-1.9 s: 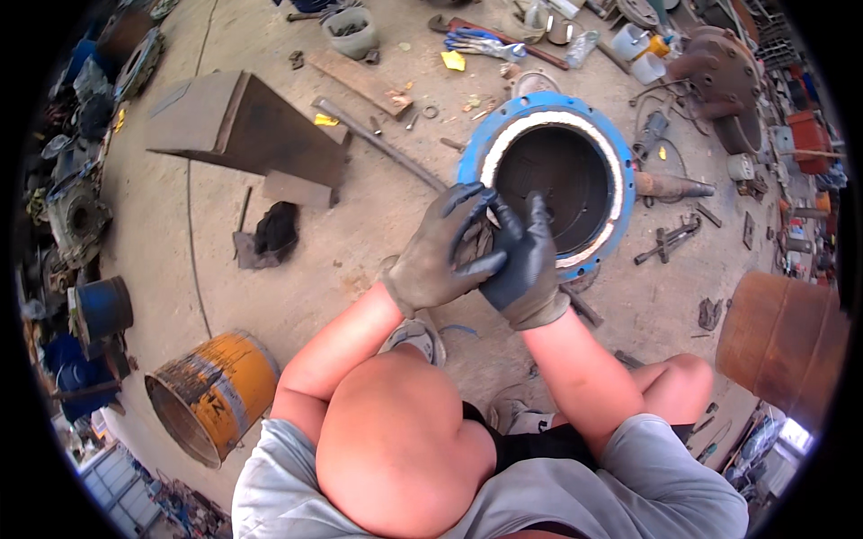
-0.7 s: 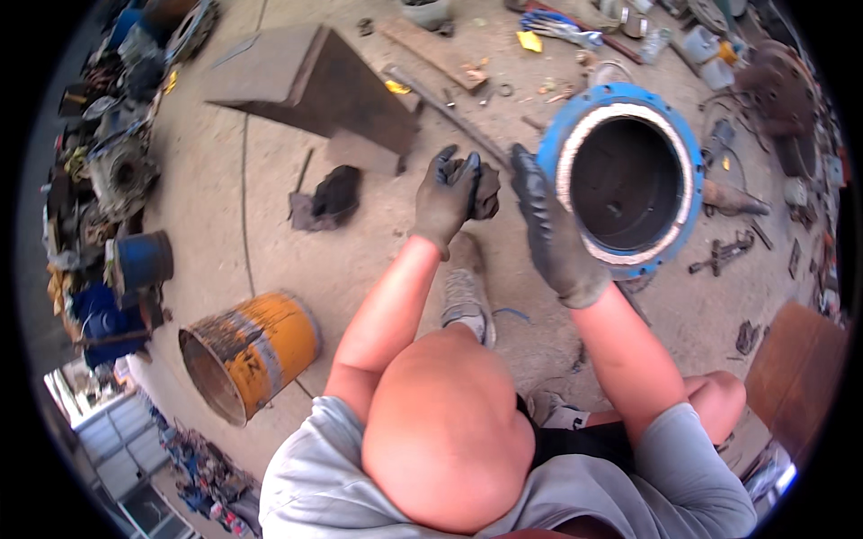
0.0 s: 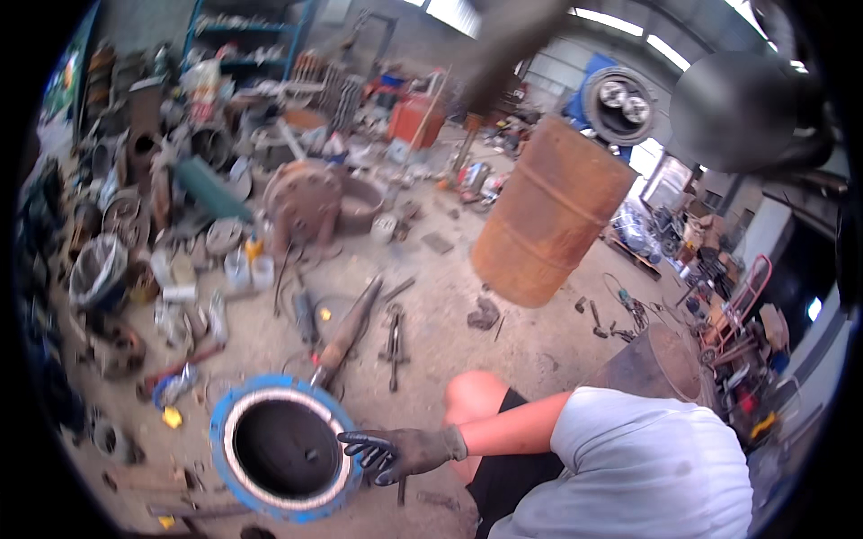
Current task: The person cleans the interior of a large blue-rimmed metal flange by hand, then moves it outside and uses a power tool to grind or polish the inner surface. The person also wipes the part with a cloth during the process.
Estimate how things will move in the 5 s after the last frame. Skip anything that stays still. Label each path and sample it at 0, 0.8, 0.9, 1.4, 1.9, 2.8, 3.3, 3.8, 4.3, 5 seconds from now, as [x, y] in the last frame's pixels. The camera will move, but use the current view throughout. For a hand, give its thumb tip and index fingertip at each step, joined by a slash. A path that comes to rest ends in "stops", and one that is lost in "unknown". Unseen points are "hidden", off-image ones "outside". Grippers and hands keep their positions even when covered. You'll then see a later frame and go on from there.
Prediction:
dark gray rag: [268, 515] [276, 470] [234, 484] [269, 535] outside outside [244, 493] outside outside outside
left hand: [175, 513]/[149, 506] [341, 483]/[274, 437] [299, 475]/[253, 436] outside/[286, 538] outside unknown
right hand: [380, 483]/[343, 432] [307, 438]/[265, 435] [264, 430]/[220, 434] [263, 534]/[245, 528] outside unknown

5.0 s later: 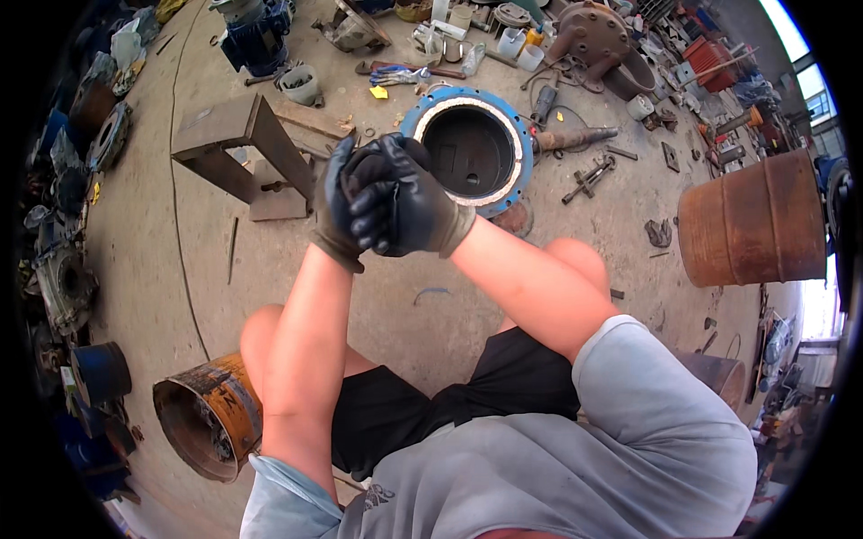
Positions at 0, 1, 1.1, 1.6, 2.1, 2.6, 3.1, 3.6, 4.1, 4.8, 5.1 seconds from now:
dark gray rag: [369, 170] [389, 149] [377, 162] [398, 159] [375, 126] [347, 139] [371, 140] [372, 184] [342, 201] [346, 208] [346, 208]
left hand: [350, 141]/[394, 140] [375, 146]/[377, 125] [356, 144]/[366, 125] [333, 128]/[383, 135] [351, 120]/[376, 122] [302, 136]/[368, 117] [372, 175]/[391, 160] [341, 169]/[385, 159] [342, 185]/[324, 175] [280, 102]/[275, 90] [287, 108]/[283, 99]
right hand: [386, 148]/[358, 189] [380, 150]/[354, 151] [361, 167]/[342, 165] [353, 176]/[334, 165] [345, 146]/[356, 125] [367, 142]/[373, 113] [359, 142]/[368, 137] [377, 160]/[387, 155] [344, 179]/[359, 169] [340, 252]/[354, 252] [351, 272]/[370, 282]

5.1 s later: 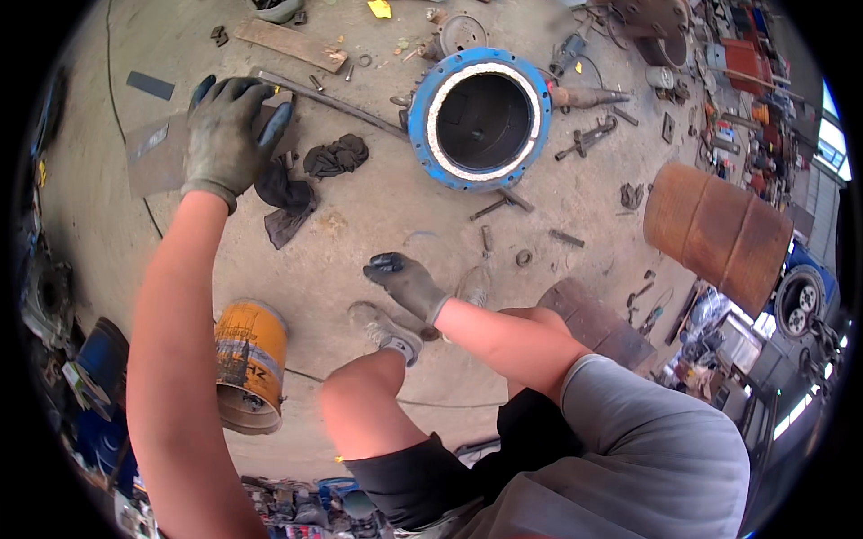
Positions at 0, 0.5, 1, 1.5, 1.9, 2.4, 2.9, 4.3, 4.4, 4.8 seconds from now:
blue finned flanged metal housing: [480, 119] [482, 117] [482, 121] [484, 120] [499, 126] [528, 196] [562, 221] [176, 42] [136, 55] hidden
left hand: [279, 106]/[269, 87] [285, 115]/[272, 98] [287, 125]/[274, 107] [285, 129]/[272, 106] [291, 129]/[275, 107] [285, 134]/[272, 113] [278, 185]/[258, 146] [137, 518]/[145, 520] unknown
right hand: [368, 270]/[379, 262] [417, 119]/[471, 135] [408, 98]/[459, 114] [409, 104]/[444, 120] [465, 133]/[477, 141] [555, 184]/[545, 189] [587, 241]/[578, 239] [95, 110]/[115, 121] [62, 147]/[77, 151] unknown

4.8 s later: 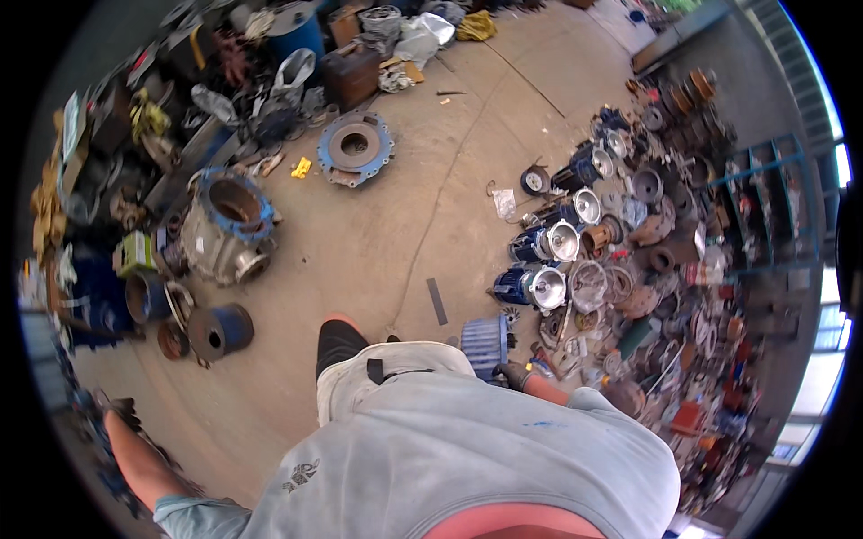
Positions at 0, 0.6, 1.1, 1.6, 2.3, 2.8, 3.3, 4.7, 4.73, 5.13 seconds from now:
blue finned flanged metal housing: [485, 345] [475, 253] [510, 175] [548, 108] [594, 61] [610, 56] [623, 43] [644, 21] [644, 21] [640, 11]
left hand: [130, 410]/[133, 420] [176, 73]/[164, 85] outside outside outside outside outside outside outside outside
right hand: [497, 377]/[492, 374] [476, 277]/[471, 273] [499, 186]/[495, 188] [544, 112]/[540, 113] [592, 59]/[589, 61] [609, 55]/[606, 55] [624, 41]/[621, 42] [642, 20]/[642, 21] [642, 19]/[642, 21] [640, 10]/[640, 12]

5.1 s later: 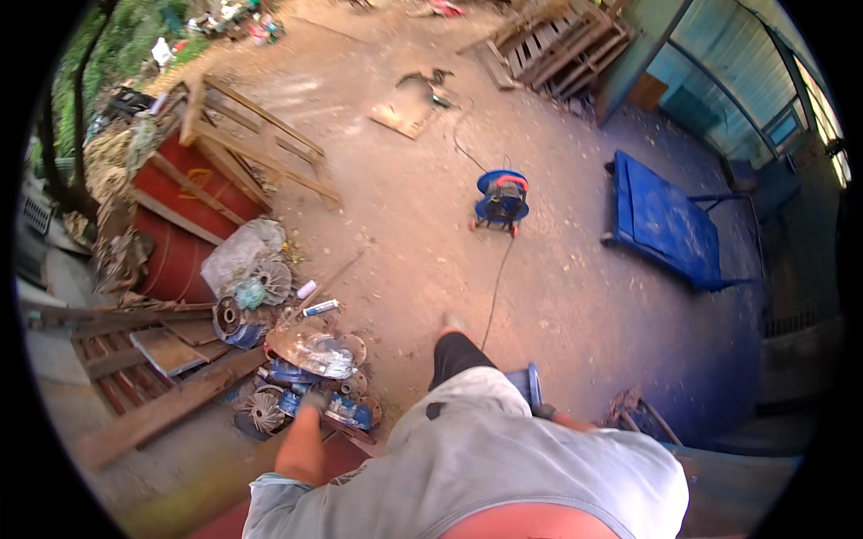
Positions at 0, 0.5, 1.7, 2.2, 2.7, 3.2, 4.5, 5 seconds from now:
blue finned flanged metal housing: [523, 387] [468, 275] [440, 124] [431, 118] [425, 102] [406, 112] [403, 120] [412, 116]
left hand: [334, 386]/[327, 380] [283, 251]/[276, 263] [374, 131]/[369, 137] [433, 95]/[431, 99] [414, 85]/[417, 90] [378, 91]/[384, 95] [380, 98]/[378, 107] [386, 98]/[384, 107]
right hand: [522, 412]/[524, 410] [465, 279]/[465, 283] [438, 107]/[436, 110] [433, 103]/[431, 104] [433, 98]/[433, 105] [422, 110]/[421, 117] [438, 83]/[444, 89] [463, 66]/[465, 66]

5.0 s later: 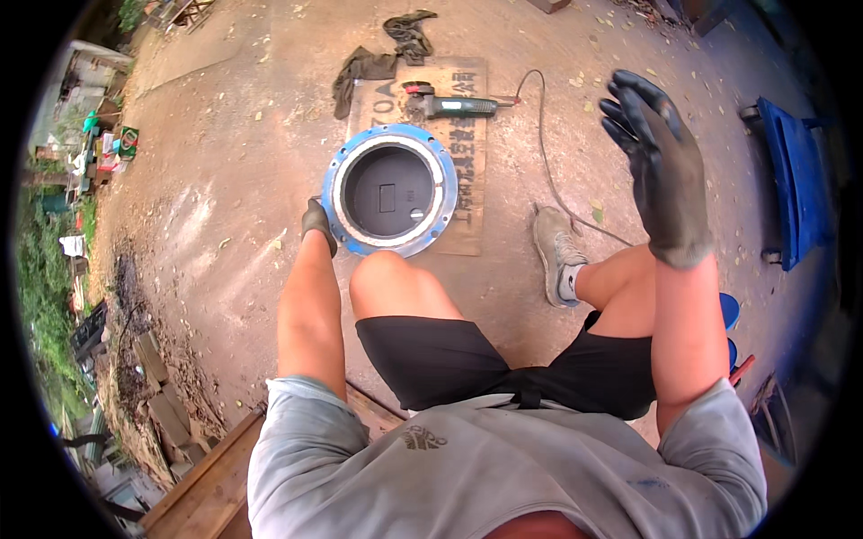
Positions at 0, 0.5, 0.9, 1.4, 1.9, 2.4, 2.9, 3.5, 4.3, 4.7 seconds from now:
brown stained rag: [410, 35] [410, 35] [410, 35] [410, 35] [410, 35] [410, 35] [410, 35] [348, 87] [567, 47] [480, 93]
left hand: [308, 198]/[319, 209] [255, 178]/[270, 171] [249, 233]/[271, 206] [253, 239]/[270, 219] [257, 224]/[272, 203] [267, 197]/[278, 175] [261, 304]/[270, 288] [310, 349]/[319, 337] [301, 275]/[311, 266] [353, 217]/[348, 201]
right hand: [633, 106]/[615, 84] [462, 171]/[455, 144] [421, 205]/[438, 136] [423, 256]/[431, 218] [430, 248]/[425, 195] [437, 40]/outside [407, 59]/[431, 45] [408, 49]/[417, 47] outside [478, 46]/[458, 47]

